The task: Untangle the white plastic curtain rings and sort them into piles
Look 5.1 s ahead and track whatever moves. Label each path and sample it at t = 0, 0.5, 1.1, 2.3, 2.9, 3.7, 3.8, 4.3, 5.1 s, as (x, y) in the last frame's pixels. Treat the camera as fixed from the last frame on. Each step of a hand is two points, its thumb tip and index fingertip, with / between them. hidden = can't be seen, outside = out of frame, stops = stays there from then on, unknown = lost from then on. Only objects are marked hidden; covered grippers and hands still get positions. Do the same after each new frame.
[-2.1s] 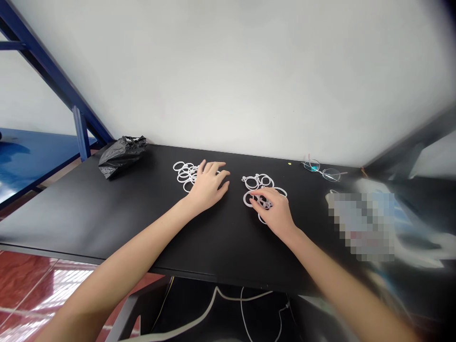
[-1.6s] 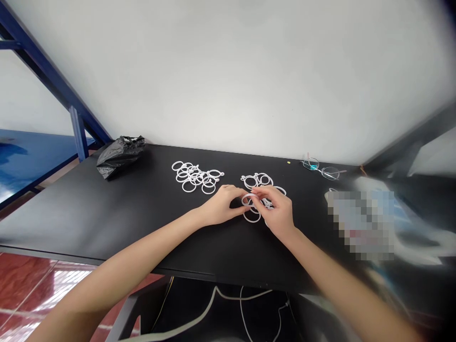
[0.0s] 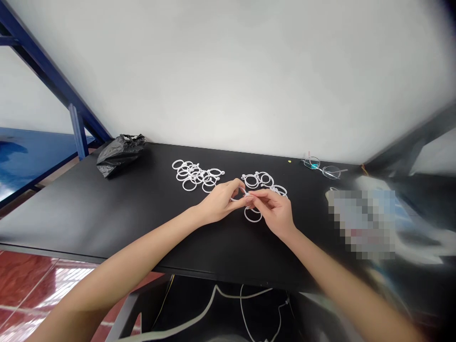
white plastic curtain ring: (251, 181) (251, 181) (249, 180) (233, 186) (236, 192) hidden hidden hidden hidden
white plastic curtain ring: hidden hidden hidden hidden (250, 179) (249, 181) (245, 178) (237, 192) (237, 193)
left hand: (252, 197)/(243, 195) (247, 192)/(240, 191) (213, 165)/(215, 165) (239, 176)/(244, 178) (234, 187)/(237, 199) (231, 180)/(231, 179) (237, 181)/(240, 172) (245, 193)/(241, 195) (242, 198)/(242, 192)
right hand: (252, 197)/(248, 196) (254, 195)/(251, 188) (253, 179)/(253, 175) (244, 189)/(242, 188) (239, 196)/(238, 196) (251, 185)/(251, 188) (249, 185)/(249, 186) (247, 191)/(244, 178) (243, 196)/(239, 197)

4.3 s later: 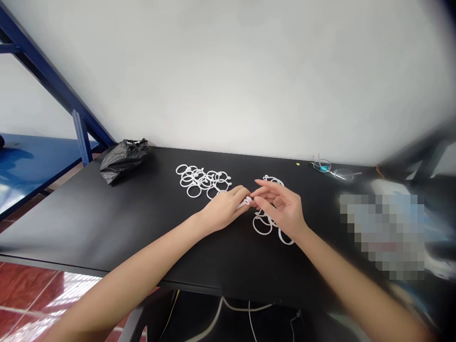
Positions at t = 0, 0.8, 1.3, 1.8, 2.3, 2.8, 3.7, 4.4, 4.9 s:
white plastic curtain ring: (246, 201) (245, 203) (244, 197) (225, 202) hidden hidden hidden hidden hidden
white plastic curtain ring: (272, 181) (272, 181) (272, 181) (268, 184) (264, 185) (261, 186) (267, 172) (246, 206) (245, 207)
left hand: (253, 202)/(249, 203) (251, 208)/(250, 200) (253, 203)/(245, 194) (236, 188)/(228, 185) (236, 187)/(232, 186) (238, 187)/(235, 187) (251, 194)/(250, 180) (254, 212)/(235, 207) (258, 211)/(255, 207)
right hand: (256, 200)/(253, 186) (252, 207)/(248, 207) (257, 195)/(257, 189) (267, 189)/(269, 185) (267, 191)/(266, 183) (262, 192)/(262, 188) (269, 181)/(268, 183) (257, 201)/(249, 189) (256, 203)/(250, 203)

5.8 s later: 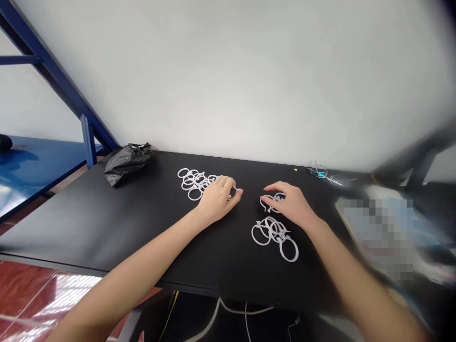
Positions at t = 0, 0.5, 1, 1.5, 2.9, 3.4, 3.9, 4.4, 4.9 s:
white plastic curtain ring: (266, 202) (265, 204) (260, 199) (250, 198) (236, 192) hidden hidden hidden hidden
white plastic curtain ring: hidden hidden hidden hidden (279, 206) (283, 194) (257, 207) (244, 198) (245, 199)
left hand: (241, 190)/(235, 189) (249, 202)/(247, 201) (254, 213)/(260, 197) (253, 205)/(256, 186) (234, 186)/(235, 185) (249, 208)/(246, 211) (262, 218)/(266, 190) (257, 208)/(251, 188) (257, 206)/(253, 198)
right hand: (262, 197)/(264, 192) (265, 197)/(262, 193) (260, 192)/(264, 194) (258, 199)/(255, 193) (273, 200)/(274, 204) (286, 190)/(287, 192) (248, 205)/(248, 204) (260, 205)/(253, 201) (260, 206)/(254, 202)

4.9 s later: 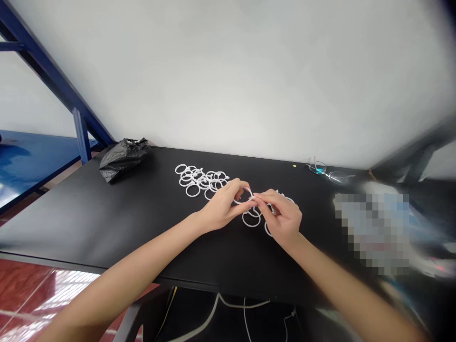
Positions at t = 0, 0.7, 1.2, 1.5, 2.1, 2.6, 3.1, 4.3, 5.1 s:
white plastic curtain ring: (252, 218) (249, 217) (248, 209) (245, 206) (244, 196) (246, 200) (245, 198) hidden hidden
white plastic curtain ring: hidden hidden hidden hidden (251, 207) (251, 207) (251, 207) (256, 193) (241, 192)
left hand: (256, 202)/(251, 194) (228, 180)/(222, 175) (251, 204)/(253, 204) (248, 197)/(249, 201) (251, 198)/(245, 197) (246, 194)/(244, 201) (249, 199)/(244, 201) (250, 201)/(251, 182) (242, 206)/(247, 189)
right hand: (259, 202)/(252, 198) (246, 211)/(244, 210) (251, 203)/(252, 204) (252, 206)/(251, 200) (249, 201)/(246, 198) (250, 204)/(245, 200) (248, 204)/(243, 201) (255, 195)/(253, 191) (255, 198)/(251, 198)

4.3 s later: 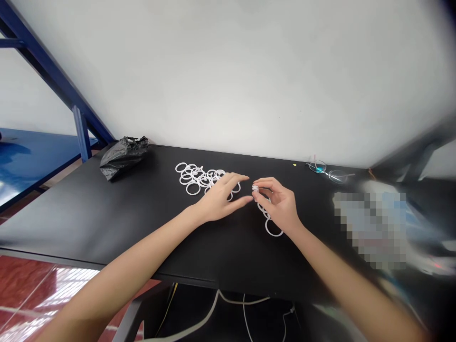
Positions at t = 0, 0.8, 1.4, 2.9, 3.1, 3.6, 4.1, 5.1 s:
white plastic curtain ring: (256, 191) (241, 190) (222, 167) stops
white plastic curtain ring: hidden hidden hidden (243, 190) (243, 193) (240, 194) (237, 189) (235, 174)
white plastic curtain ring: hidden hidden hidden (258, 214) (258, 214) (258, 214) (258, 214) (246, 185)
left hand: (250, 199)/(251, 180) (242, 204)/(247, 187) (222, 174)/(220, 160) (254, 195)/(246, 180) (252, 197)/(248, 189) (246, 190)/(241, 190) (246, 189)/(241, 187) (246, 183)/(243, 189)
right hand: (255, 193)/(253, 189) (255, 195)/(251, 196) (262, 198)/(259, 195) (253, 195)/(251, 194) (250, 199)/(248, 198) (249, 201)/(244, 198) (250, 204)/(248, 198) (252, 200)/(251, 191)

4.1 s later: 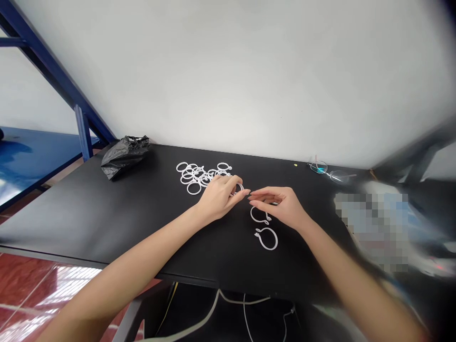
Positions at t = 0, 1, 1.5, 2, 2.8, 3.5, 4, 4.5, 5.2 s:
white plastic curtain ring: (238, 189) (237, 174) stops
white plastic curtain ring: (259, 214) (248, 185) (245, 198) (239, 194) hidden hidden hidden hidden hidden
white plastic curtain ring: (268, 238) (268, 238) (268, 238) (268, 238) (249, 199) (249, 195) (248, 196) (247, 192) hidden
white plastic curtain ring: hidden (276, 199) hidden hidden hidden hidden hidden (275, 196) (259, 193)
left hand: (248, 189)/(242, 187) (247, 183)/(244, 189) (248, 197)/(245, 202) (247, 193)/(244, 193) (257, 201)/(256, 193) (257, 208)/(257, 193) (256, 210)/(254, 190) (241, 197)/(242, 191) (257, 211)/(260, 195)
right hand: (251, 204)/(250, 198) (253, 200)/(253, 191) (248, 206)/(243, 205) (249, 209)/(245, 199) (249, 199)/(251, 199) (259, 191)/(255, 190) (256, 192)/(254, 197) (272, 193)/(275, 189) (261, 187)/(263, 190)

